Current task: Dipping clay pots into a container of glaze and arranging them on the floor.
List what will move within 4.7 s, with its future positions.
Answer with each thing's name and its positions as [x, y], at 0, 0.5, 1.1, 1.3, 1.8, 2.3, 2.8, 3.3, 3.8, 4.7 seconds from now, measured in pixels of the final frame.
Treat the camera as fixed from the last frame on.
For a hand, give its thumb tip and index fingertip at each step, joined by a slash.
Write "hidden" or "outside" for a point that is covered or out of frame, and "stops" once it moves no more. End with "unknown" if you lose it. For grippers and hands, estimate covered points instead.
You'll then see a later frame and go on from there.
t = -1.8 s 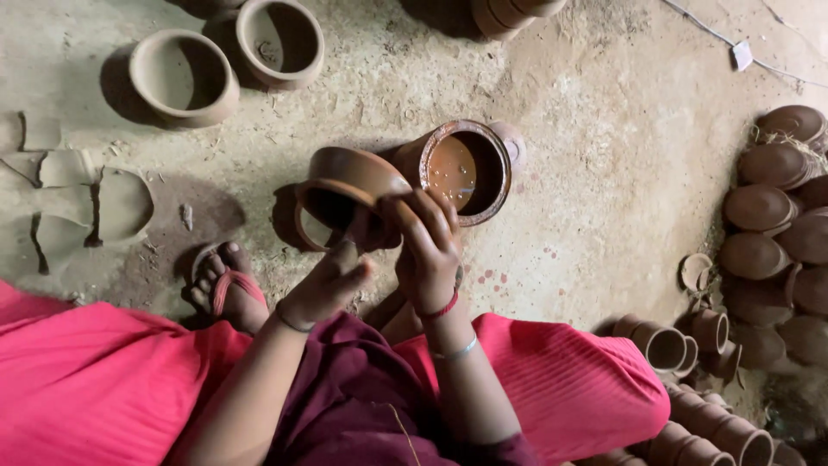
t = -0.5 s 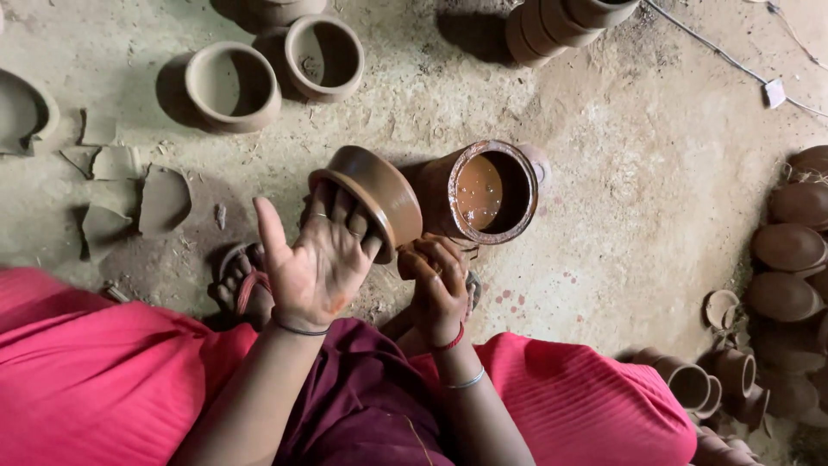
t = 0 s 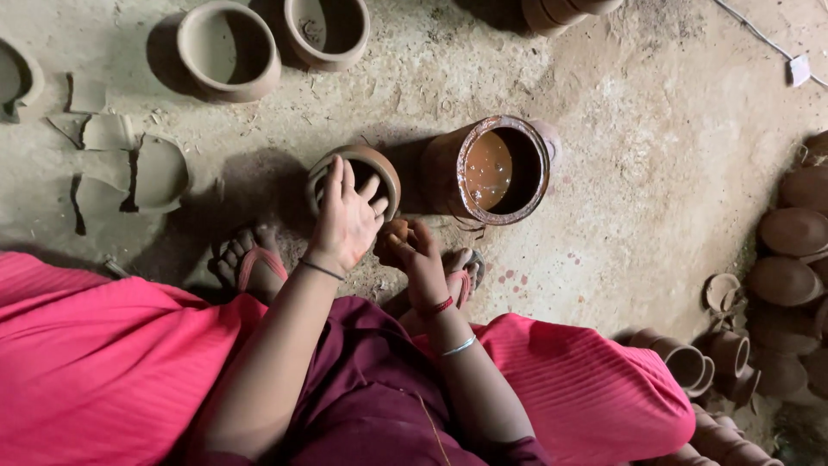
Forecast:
brown glazed clay pot: [353, 184] [368, 199] [368, 199] [368, 199] [364, 201] [370, 203] [374, 204] [377, 200] [375, 201] [708, 321]
glaze-soaked sponge: [393, 239] [423, 223] [398, 161] [417, 171] [400, 165] [427, 211] [428, 210] [347, 197] [418, 246] [611, 322]
left hand: [331, 162]/[349, 155] [332, 157]/[338, 158] [296, 173]/[307, 187] [328, 203]/[324, 183] [376, 248]/[349, 183] [374, 242]/[349, 184] [373, 239]/[345, 186] [364, 233]/[341, 182] [365, 234]/[335, 174] [361, 233]/[327, 169]
right hand: [394, 237]/[396, 220] [420, 221]/[432, 210] [390, 166]/[399, 143] [403, 175]/[413, 155] [387, 171]/[401, 149] [420, 230]/[409, 212] [410, 221]/[399, 196] [356, 211]/[352, 185] [421, 227]/[417, 218] [595, 327]/[596, 305]

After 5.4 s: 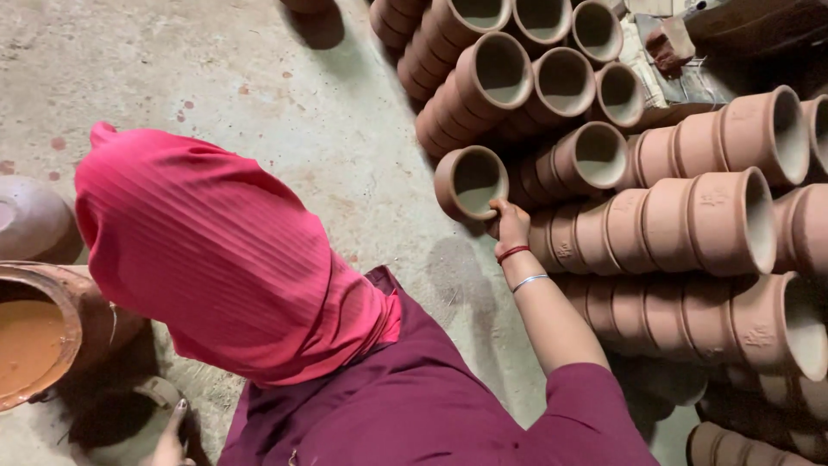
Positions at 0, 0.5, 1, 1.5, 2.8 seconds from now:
glaze-soaked sponge: [495, 225] [490, 222] [476, 222] [318, 33] [16, 367]
right hand: [499, 198]/[493, 203] [496, 197]/[494, 206] [486, 198]/[482, 207] [318, 27]/outside [35, 369]/outside

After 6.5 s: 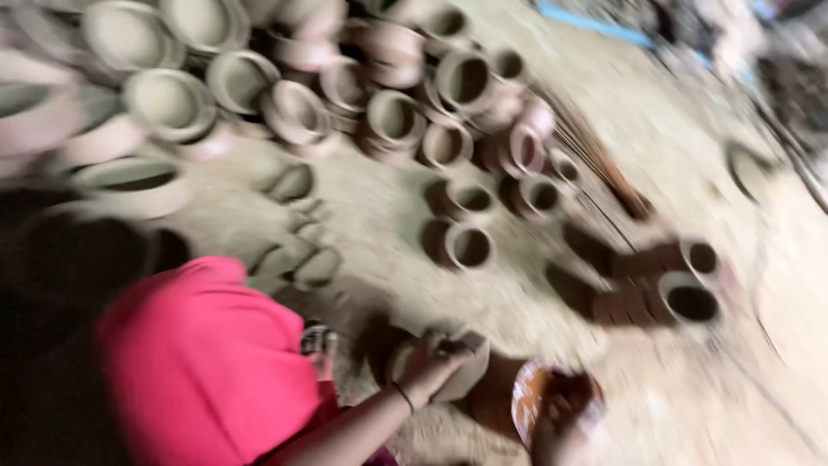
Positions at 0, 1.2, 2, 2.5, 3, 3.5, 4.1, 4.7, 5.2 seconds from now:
round clay pot: [440, 362] [479, 384] [476, 395] [476, 417] [462, 364] [460, 368] [453, 374] [446, 380] [479, 387]
glaze-soaked sponge: [559, 395] [532, 392] [593, 396] [604, 393] [489, 393] [502, 373] [505, 393] [505, 405] [507, 417]
left hand: [471, 353]/[458, 340] [433, 349]/[463, 353] [422, 342]/[458, 356] [436, 359]/[456, 363] [419, 332]/[445, 333] [403, 330]/[444, 336] [410, 329]/[444, 340] [412, 346]/[414, 355] [458, 373]/[455, 382]
right hand: [517, 427]/[562, 411] [514, 391]/[565, 399] [567, 386]/[620, 392] [577, 386]/[636, 394] [490, 409]/[490, 385] [493, 392]/[492, 366] [502, 389]/[504, 367] [505, 400]/[512, 378] [504, 401]/[506, 375]

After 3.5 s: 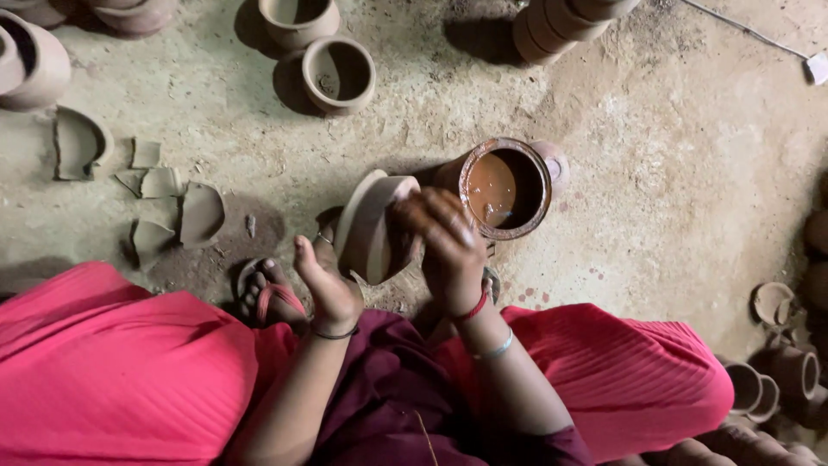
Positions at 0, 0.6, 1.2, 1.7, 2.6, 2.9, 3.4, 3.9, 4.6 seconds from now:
round clay pot: [378, 227] [375, 236] [381, 237] [402, 235] [360, 242] [382, 232] [369, 245] [379, 239] [380, 208]
glaze-soaked sponge: [411, 214] [436, 219] [440, 231] [448, 240] [380, 258] [431, 224] [391, 217] [414, 211] [424, 249]
left hand: [289, 234]/[345, 205] [297, 226]/[348, 208] [324, 232]/[339, 233] [369, 241]/[381, 242] [339, 201]/[355, 225] [360, 227]/[364, 230] [326, 205]/[353, 230] [347, 222]/[370, 226] [299, 219]/[383, 189]
right hand: [415, 236]/[395, 216] [431, 218]/[422, 195] [438, 227]/[434, 201] [438, 227]/[429, 202] [404, 258]/[379, 244] [423, 237]/[421, 207] [406, 232]/[386, 204] [413, 225]/[399, 197] [424, 250]/[409, 238]

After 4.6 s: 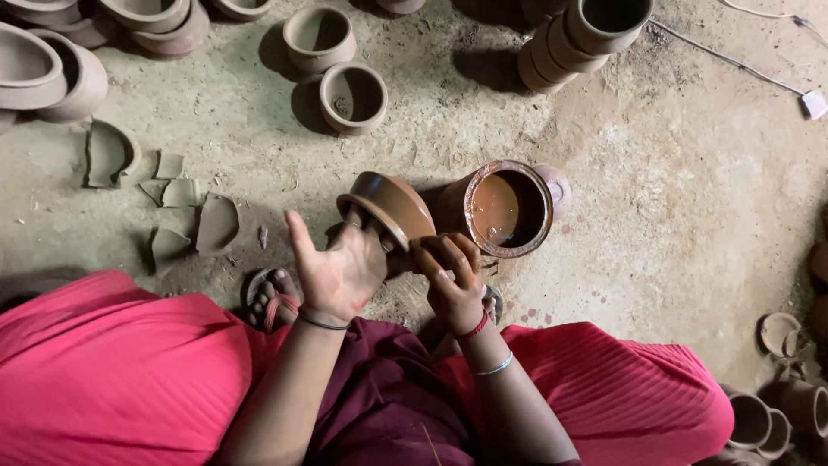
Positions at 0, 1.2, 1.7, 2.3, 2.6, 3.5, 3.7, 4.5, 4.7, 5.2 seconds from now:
round clay pot: [388, 214] [378, 225] [389, 216] [367, 218] [374, 207] [369, 235] [376, 237] [366, 231] stops
glaze-soaked sponge: [430, 255] [421, 238] [432, 253] [432, 223] [424, 245] [423, 260] [427, 266] [406, 199] [357, 217] [351, 245]
left hand: [312, 222]/[392, 197] [385, 265]/[395, 205] [352, 221]/[406, 189] [411, 276]/[392, 201] [350, 233]/[399, 205] [349, 213]/[369, 216] [360, 212]/[374, 218] [348, 250]/[358, 241] [348, 257]/[359, 243] [353, 252]/[358, 242]
right hand: [429, 256]/[416, 243] [427, 241]/[413, 223] [436, 256]/[423, 244] [422, 233]/[412, 213] [420, 251]/[413, 234] [420, 256]/[423, 243] [425, 260]/[429, 251] [400, 205]/[402, 185] [364, 227]/[352, 209] [363, 250]/[343, 241]

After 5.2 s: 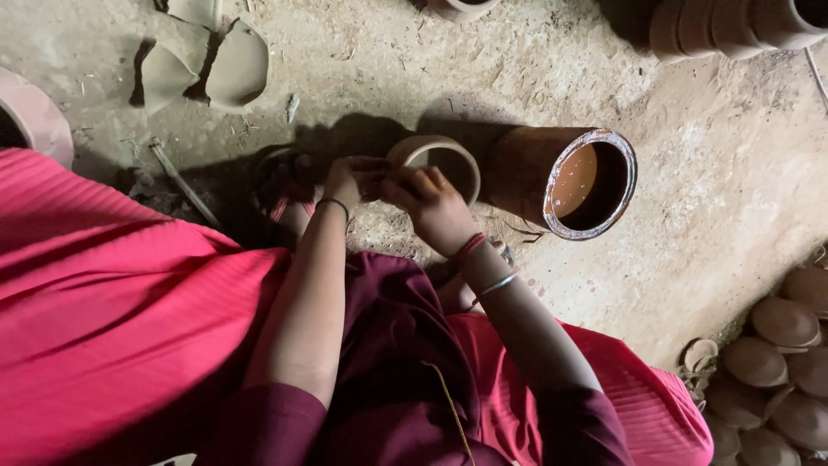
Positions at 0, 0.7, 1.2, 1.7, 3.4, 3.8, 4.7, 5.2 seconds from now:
round clay pot: [433, 173] [433, 173] [433, 173] [433, 173] outside outside outside hidden
glaze-soaked sponge: [401, 185] [447, 166] [455, 177] [497, 230] outside outside outside outside
right hand: [412, 196]/[395, 178] [441, 181]/[420, 166] [433, 189]/[451, 161] [496, 238]/[500, 213] outside outside outside outside/[806, 464]

